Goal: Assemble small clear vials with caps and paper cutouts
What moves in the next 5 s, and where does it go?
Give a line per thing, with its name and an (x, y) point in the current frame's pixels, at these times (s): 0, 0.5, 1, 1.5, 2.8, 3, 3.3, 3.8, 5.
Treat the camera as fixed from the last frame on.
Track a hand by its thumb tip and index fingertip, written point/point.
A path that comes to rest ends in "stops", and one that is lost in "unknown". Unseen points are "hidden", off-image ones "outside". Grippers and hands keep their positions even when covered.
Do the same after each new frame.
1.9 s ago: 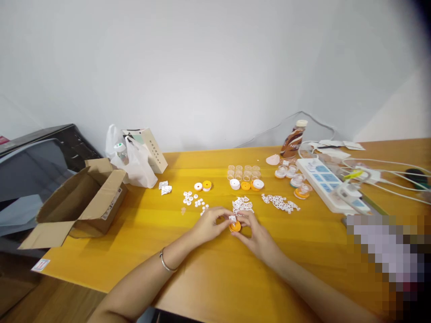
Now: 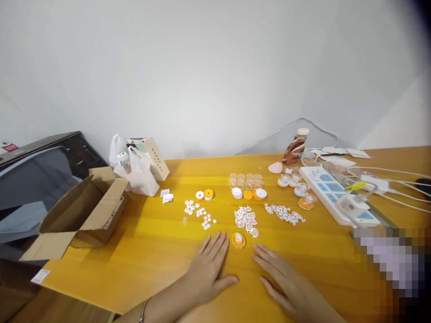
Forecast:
orange and white cap with paper cutout: (238, 240) (238, 240) (238, 240) (238, 241) (245, 217) (244, 217) (248, 228) (250, 226) (243, 213)
clear plastic vial: (233, 184) (233, 184) (226, 179) (226, 218) (241, 201) (240, 201) (243, 209) (245, 208) (240, 198)
left hand: (234, 280)/(231, 242) (230, 185)/(231, 179) (231, 181)/(228, 177) (223, 217)/(221, 209) (239, 204)/(240, 186) (239, 204)/(240, 188) (239, 207)/(242, 193) (237, 204)/(249, 190) (231, 190)/(246, 184)
right hand: (264, 279)/(250, 257) (264, 281)/(251, 259) (265, 281)/(252, 259) (241, 248)/(239, 234) (243, 221)/(232, 213) (245, 219)/(231, 212) (259, 221)/(242, 231) (258, 216)/(244, 226) (249, 209)/(241, 216)

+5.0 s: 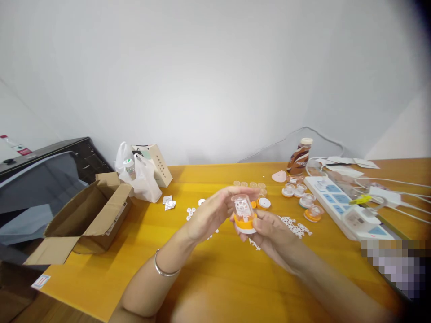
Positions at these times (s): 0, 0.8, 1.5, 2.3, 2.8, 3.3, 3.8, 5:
orange and white cap with paper cutout: (246, 223) (247, 224) (249, 222) (260, 220) (249, 212) (251, 212) (254, 220) (298, 208)
clear plastic vial: (242, 207) (244, 208) (244, 208) (253, 207) (243, 201) (246, 202) (247, 206) (301, 201)
left hand: (233, 200)/(249, 193) (238, 206)/(252, 186) (251, 228)/(259, 213) (261, 225)/(264, 212) (255, 218)/(253, 219) (258, 218)/(257, 218) (257, 224)/(259, 216) outside/(275, 284)
right hand: (252, 220)/(243, 226) (254, 219)/(239, 223) (257, 217)/(243, 227) (268, 208)/(254, 218) (261, 209)/(244, 211) (260, 213)/(243, 204) (266, 210)/(251, 221) (293, 204)/(297, 201)

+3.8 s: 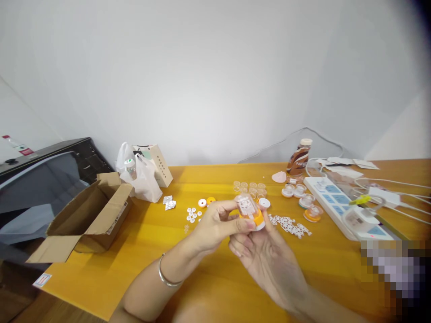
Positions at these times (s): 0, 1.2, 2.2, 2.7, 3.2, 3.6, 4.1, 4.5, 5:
orange and white cap with paper cutout: (253, 220) (297, 208) (293, 203) stops
clear plastic vial: (246, 205) (300, 202) (295, 197) stops
white plastic washer: hidden hidden hidden hidden (187, 218) (189, 218) (191, 218) (235, 263) (235, 264)
left hand: (256, 223)/(258, 216) outside/(274, 283) (248, 322)/(263, 283) (247, 321)/(258, 278) (246, 321)/(257, 277) (201, 219)/(204, 215) (193, 218)/(194, 220) (236, 263)/(236, 262) (207, 214)/(206, 205)
right hand: (264, 209)/(250, 221) (292, 204)/(296, 201) (271, 298)/(257, 265) (269, 299)/(255, 267) stops

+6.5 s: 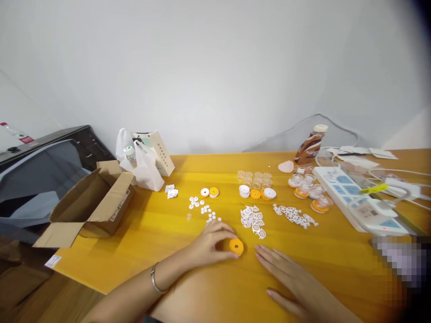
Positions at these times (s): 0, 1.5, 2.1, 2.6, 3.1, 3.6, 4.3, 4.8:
tiny clear plastic piece: hidden hidden (189, 216) (189, 216) (189, 214) (228, 236) (242, 245) (243, 245)
left hand: (239, 260)/(241, 239) (242, 258)/(244, 241) (190, 210)/(192, 212) (188, 214)/(189, 215) (189, 213)/(189, 215) (227, 231)/(227, 234) (241, 244)/(241, 243) (240, 249)/(243, 247)
right hand: (272, 288)/(256, 255) (249, 254)/(243, 246) (246, 281)/(260, 293) (247, 279)/(261, 291) (247, 277)/(260, 290) (246, 249)/(244, 250) (244, 244)/(244, 250) (246, 245)/(245, 248)

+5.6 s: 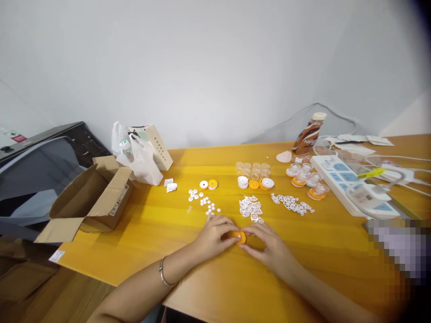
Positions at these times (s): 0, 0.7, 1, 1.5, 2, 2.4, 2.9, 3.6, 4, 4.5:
small white round piece: (219, 210) (219, 210) (219, 210) (219, 210) (219, 210) (219, 210) (219, 210) (220, 211) (223, 215) (230, 222)
left hand: (240, 239)/(242, 232) (235, 241)/(240, 238) (234, 241)/(241, 236) (236, 240)/(241, 237) (235, 240)/(241, 237) (234, 239)/(241, 238) (235, 242)/(242, 240) (220, 210)/(221, 210) (223, 215)/(221, 217) (230, 226)/(232, 224)

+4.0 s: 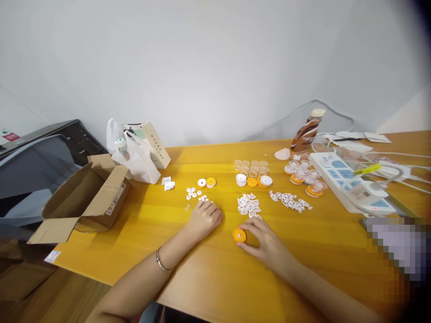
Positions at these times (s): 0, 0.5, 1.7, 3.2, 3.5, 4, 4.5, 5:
orange disc with center hole: (239, 235) (239, 236) (241, 237) (242, 225) (243, 225) (244, 224) (247, 222) (242, 229)
small white round piece: (221, 214) (228, 220) (239, 235) (242, 224) (243, 223) (244, 223) (247, 220) (242, 225)
left hand: (221, 213)/(219, 215) (228, 224)/(230, 222) (241, 238)/(240, 235) (210, 215)/(209, 215) (212, 216)/(211, 214) (209, 217)/(212, 216) (205, 214)/(209, 217) (233, 244)/(244, 239)
right hand: (242, 240)/(238, 233) (242, 240)/(238, 233) (241, 242)/(237, 233) (243, 232)/(240, 220) (244, 232)/(241, 220) (246, 231)/(242, 219) (248, 230)/(245, 215) (244, 238)/(240, 222)

